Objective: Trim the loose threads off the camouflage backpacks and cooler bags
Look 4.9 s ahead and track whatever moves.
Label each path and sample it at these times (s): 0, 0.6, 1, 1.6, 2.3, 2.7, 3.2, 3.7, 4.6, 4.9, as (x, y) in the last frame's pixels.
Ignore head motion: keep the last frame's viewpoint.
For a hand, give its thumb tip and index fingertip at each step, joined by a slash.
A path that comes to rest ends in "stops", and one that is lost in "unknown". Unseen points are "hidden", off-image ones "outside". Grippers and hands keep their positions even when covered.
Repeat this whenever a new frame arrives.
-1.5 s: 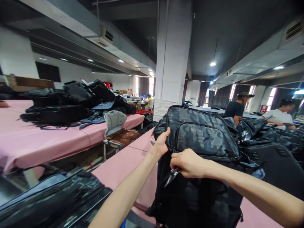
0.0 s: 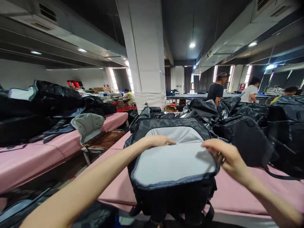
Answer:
small thread snips: (220, 157) (208, 132) (207, 150) (230, 145) (213, 149) (220, 139) (219, 139) (217, 138) (192, 168) (195, 172)
left hand: (168, 146)/(176, 143) (148, 135)/(149, 140) (151, 135)/(147, 141) (164, 135)/(162, 128) (193, 144)/(192, 146) (195, 144)/(195, 146) (197, 146)/(195, 146) (196, 147)/(197, 146) (184, 178)/(188, 170) (184, 180)/(190, 172)
right hand: (208, 154)/(198, 148) (203, 134)/(205, 137) (209, 147)/(208, 147) (226, 145)/(227, 142) (214, 151)/(211, 149) (221, 142)/(220, 139) (221, 139)/(221, 138) (223, 140)/(222, 139) (197, 170)/(195, 166) (200, 175)/(199, 169)

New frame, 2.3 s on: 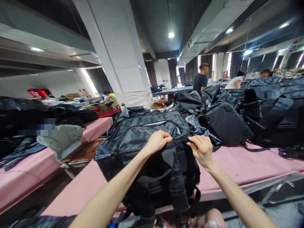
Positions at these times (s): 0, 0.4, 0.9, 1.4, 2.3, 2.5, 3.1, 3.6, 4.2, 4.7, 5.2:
camouflage backpack: (150, 163) (149, 165) (146, 166) (146, 168) (142, 166) (144, 166) (149, 163) (139, 166) (139, 166) (161, 155) (160, 189)
small thread snips: (189, 141) (195, 129) (195, 129) (193, 129) (164, 164) (167, 167) (182, 156) (141, 177) (136, 179) (209, 158) (209, 164)
left hand: (170, 139)/(171, 141) (171, 139)/(172, 140) (171, 141)/(172, 141) (171, 142)/(172, 141) (152, 177)/(161, 167) (155, 178)/(164, 168) (136, 198)/(136, 192) (135, 185)/(139, 175) (134, 184)/(132, 187) (120, 192)/(116, 187) (118, 181)/(120, 183)
right hand: (189, 142)/(188, 141) (196, 132)/(196, 130) (196, 129)/(197, 128) (198, 129)/(198, 129) (169, 165)/(167, 162) (172, 169)/(169, 164) (182, 162)/(183, 154) (147, 175)/(144, 171) (142, 178)/(137, 175) (201, 158)/(203, 157) (188, 148)/(188, 147)

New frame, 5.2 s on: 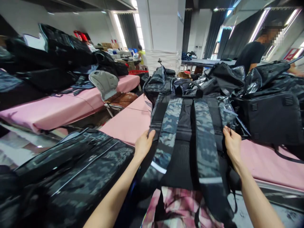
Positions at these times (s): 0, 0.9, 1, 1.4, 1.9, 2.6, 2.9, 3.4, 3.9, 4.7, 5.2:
camouflage backpack: (188, 152) (189, 137) (189, 137) (189, 140) (191, 142) (189, 137) (189, 138) (191, 143) (190, 143) (188, 137) (194, 146)
small thread snips: (248, 153) (245, 164) (244, 165) (205, 168) (202, 166) (204, 165) (204, 165) (197, 200) (193, 197) (223, 179) (243, 178)
left hand: (154, 132)/(153, 133) (156, 128)/(154, 123) (163, 150)/(164, 147) (180, 169)/(180, 166) (183, 171)/(186, 171) (164, 179)/(162, 173) (172, 172)/(173, 171) (185, 196)/(186, 191) (184, 196)/(183, 178) (163, 175)/(162, 161) (171, 172)/(173, 165)

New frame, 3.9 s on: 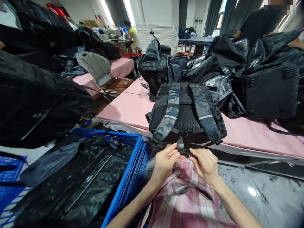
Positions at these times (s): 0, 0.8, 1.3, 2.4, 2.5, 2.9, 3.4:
camouflage backpack: (186, 114) (185, 112) (190, 116) (195, 129) (193, 133) (186, 141) (187, 136)
small thread snips: (189, 155) (216, 144) (233, 136) (219, 161) (217, 161) (222, 150) (209, 124)
left hand: (181, 153)/(180, 142) (163, 142)/(161, 132) (168, 135)/(170, 130) (210, 102)/(215, 111) unknown
right hand: (191, 158)/(189, 152) (216, 143)/(219, 134) (221, 139)/(225, 143) (217, 161)/(213, 155) (214, 161)/(210, 162) (216, 151)/(217, 143) (209, 124)/(209, 122)

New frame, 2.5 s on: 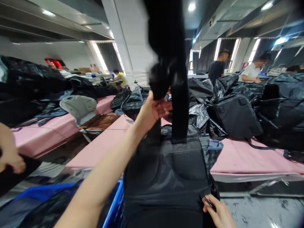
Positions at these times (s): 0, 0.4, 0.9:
small thread snips: (208, 203) (209, 186) (190, 158)
right hand: (205, 203)/(202, 205) (204, 189)/(204, 178) (190, 158)/(191, 155)

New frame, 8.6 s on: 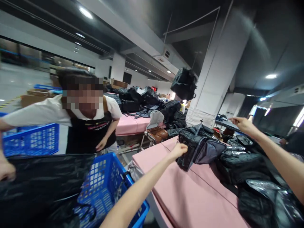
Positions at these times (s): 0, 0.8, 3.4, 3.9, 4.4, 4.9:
small thread snips: (233, 120) outside hidden outside hidden hidden
left hand: (189, 148)/(190, 148) outside outside outside unknown
right hand: (233, 116)/(233, 120) outside unknown

